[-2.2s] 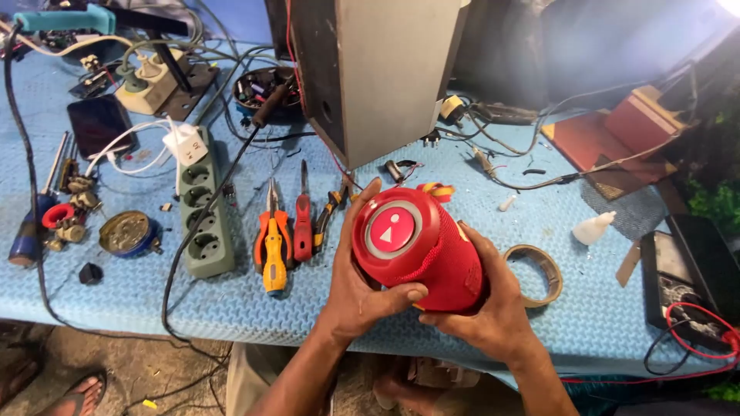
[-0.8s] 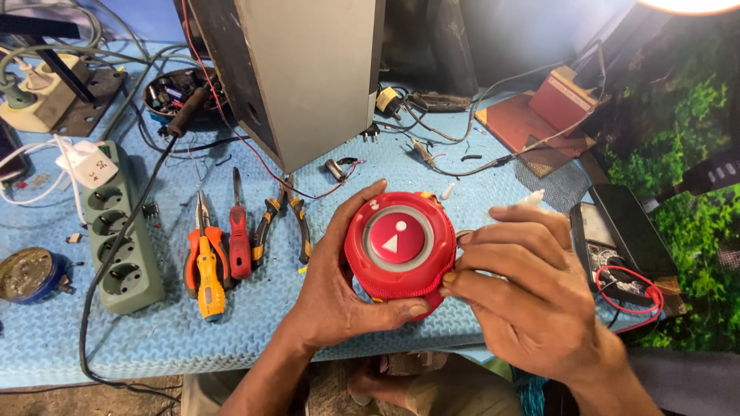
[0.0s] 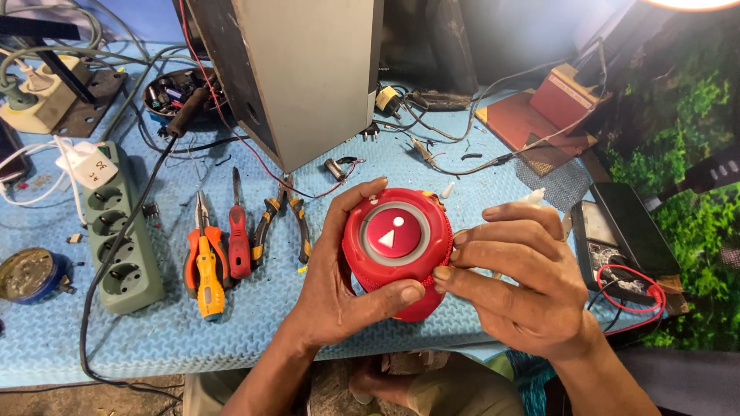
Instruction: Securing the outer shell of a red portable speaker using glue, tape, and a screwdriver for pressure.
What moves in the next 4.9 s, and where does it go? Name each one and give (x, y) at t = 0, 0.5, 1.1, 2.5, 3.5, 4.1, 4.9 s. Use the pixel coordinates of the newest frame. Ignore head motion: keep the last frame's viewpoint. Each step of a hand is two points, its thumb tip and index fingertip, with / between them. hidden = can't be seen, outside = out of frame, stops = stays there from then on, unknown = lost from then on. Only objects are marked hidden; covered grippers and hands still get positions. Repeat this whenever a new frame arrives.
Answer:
red portable speaker: (398, 250) (400, 251) (409, 251) (406, 258) (409, 230) (412, 228) (405, 234)
left hand: (415, 291)/(382, 185) (414, 297)/(385, 189) (435, 301)/(397, 185) (446, 301)/(407, 209) (428, 277)/(392, 178) (423, 304)/(387, 173) (214, 229)/(197, 214)
right hand: (449, 275)/(438, 272) (460, 279)/(439, 279) (452, 274)/(454, 277) (455, 283)/(461, 270) (458, 254)/(459, 271) (437, 291)/(481, 233) (454, 321)/(466, 302)

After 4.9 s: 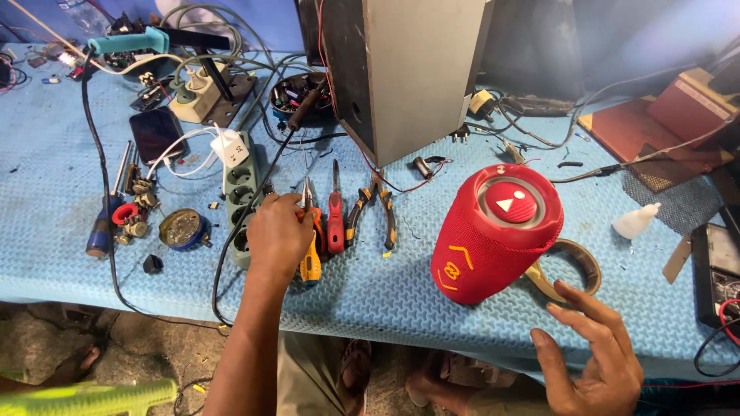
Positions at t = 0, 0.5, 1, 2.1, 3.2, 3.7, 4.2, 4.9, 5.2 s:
yellow-handled screwdriver: (310, 254) (310, 256) (303, 267) outside outside outside (739, 366) (684, 393) (674, 386)
left hand: (311, 213)/(299, 199) (311, 204)/(300, 206) (289, 202)/(280, 195) (590, 360)/(601, 333) (547, 268)/(507, 175) (547, 265)/(507, 176) (545, 262)/(503, 177) (537, 262)/(506, 173) (535, 261)/(507, 176)
right hand: (535, 327)/(552, 309) (536, 343)/(542, 334) (523, 367)/(530, 365) (625, 398)/(634, 414) (608, 275)/(633, 276) (610, 269)/(629, 272) (596, 285)/(627, 287) (577, 314)/(618, 317) (573, 305)/(607, 310)

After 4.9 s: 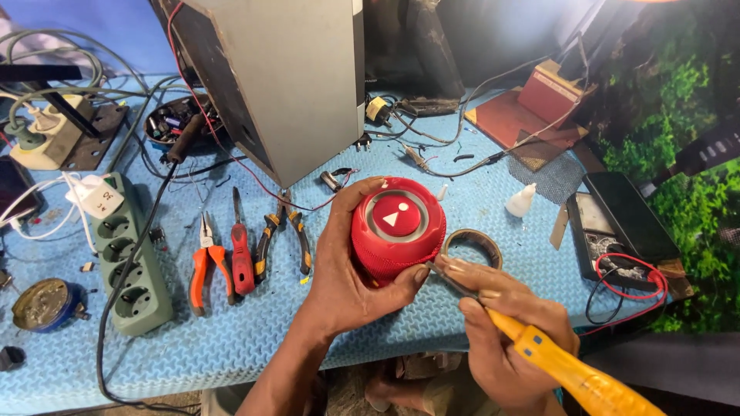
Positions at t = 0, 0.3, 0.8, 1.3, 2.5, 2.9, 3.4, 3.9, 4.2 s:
yellow-handled screwdriver: (555, 361) (546, 357) (561, 351) (564, 350) (562, 347) (565, 350) (590, 350) (578, 349) (575, 358)
left hand: (423, 267)/(382, 184) (422, 265)/(383, 187) (425, 268)/(383, 185) (422, 261)/(386, 186) (428, 258)/(386, 186) (426, 259)/(389, 185) (422, 262)/(398, 195) stops
right hand: (467, 307)/(497, 303) (462, 300)/(488, 299) (461, 289)/(485, 293) (476, 292)/(502, 295) (475, 291)/(501, 294) (463, 281)/(487, 288) (488, 286)/(513, 290) (475, 286)/(499, 289) (459, 283)/(487, 289)

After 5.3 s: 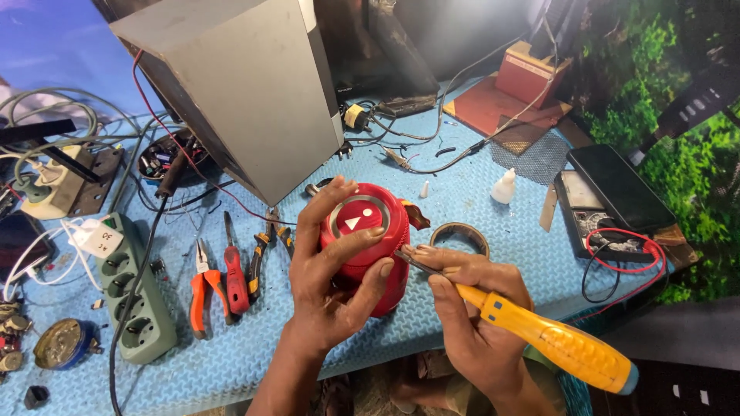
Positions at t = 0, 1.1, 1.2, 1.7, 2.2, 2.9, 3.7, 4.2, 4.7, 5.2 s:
red portable speaker: (370, 245) (378, 267) (376, 274) (377, 275) (382, 269) (281, 320) (357, 298) (358, 297) (359, 295) (349, 304)
yellow-handled screwdriver: (526, 326) (534, 313) (539, 302) (526, 247) (496, 233) stops
left hand: (382, 257)/(378, 234) (422, 174)/(400, 125) (434, 195)/(420, 159) (433, 220)/(416, 178) (427, 254)/(382, 188) (256, 382)/(197, 288) (331, 362)/(287, 299) (300, 359)/(274, 316) (298, 355)/(277, 331) (309, 363)/(282, 321)
right hand: (438, 281)/(457, 280) (468, 272)/(479, 272) (476, 265)/(484, 264) (493, 268)/(496, 246) (516, 262)/(516, 234) (399, 337)/(413, 275) (409, 308)/(431, 254) (412, 310)/(436, 258) (415, 307)/(439, 257) (497, 273)/(503, 259)

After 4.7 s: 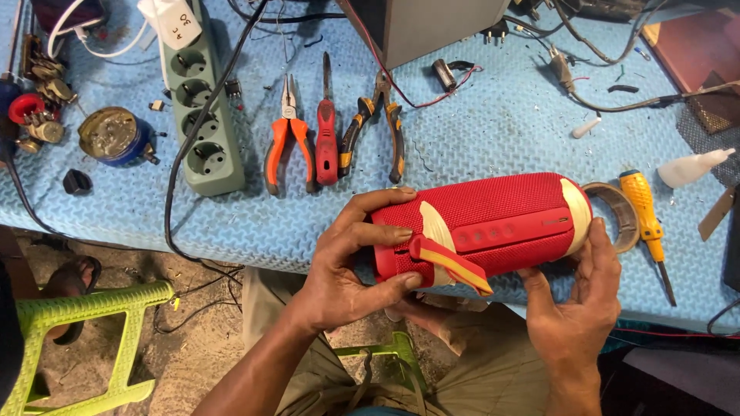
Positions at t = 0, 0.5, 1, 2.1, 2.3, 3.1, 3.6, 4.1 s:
red portable speaker: (481, 229) (458, 232) (488, 217) (516, 232) (516, 235) (514, 234) (508, 231) (503, 227)
white glue bottle: (691, 169) (691, 169) (696, 167) (546, 297) (543, 294) (535, 287) (516, 274) (500, 261)
left hand: (416, 277)/(406, 241) (416, 286)/(406, 228) (456, 271)/(440, 209) (488, 305)/(470, 207) (497, 310)/(478, 210) (502, 313)/(483, 208) (490, 306)/(466, 206) (481, 301)/(450, 204)
right hand: (525, 265)/(601, 226) (678, 279)/(705, 268) (675, 176)/(702, 162) (569, 316)/(567, 292) (573, 312)/(569, 290) (599, 339)/(544, 284) (542, 312)/(525, 276) (515, 286)/(512, 267)

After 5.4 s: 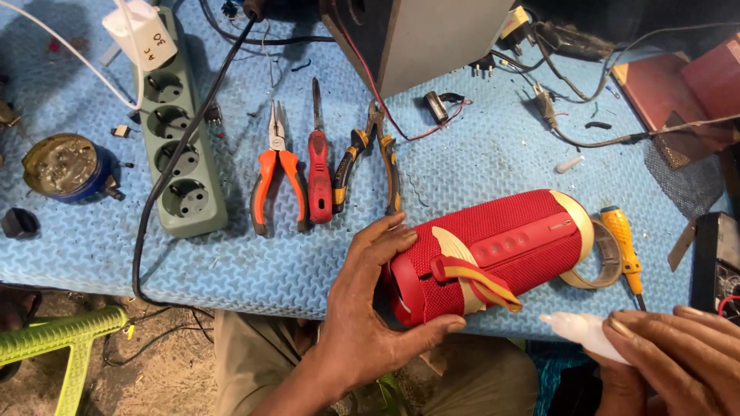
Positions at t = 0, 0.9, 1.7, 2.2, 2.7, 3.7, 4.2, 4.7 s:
red portable speaker: (489, 255) (474, 250) (466, 243) (460, 247) (456, 256) (483, 265) (494, 273) (509, 270)
white glue bottle: (586, 333) (577, 366) (558, 351) (482, 309) (467, 304) (633, 315) (682, 241) (663, 234)
left hand: (458, 325)/(414, 235) (449, 336)/(421, 269) (443, 315)/(410, 252) (439, 319)/(408, 256) (435, 318)/(406, 266) (442, 318)/(417, 278) (444, 323)/(424, 279) (462, 331)/(431, 273)
right hand: (606, 339)/(611, 329) (621, 398)/(594, 358) (581, 387)/(582, 342) (520, 310)/(501, 306) (501, 319)/(485, 295) (616, 313)/(653, 308) (668, 243)/(693, 230) (651, 234)/(673, 230)

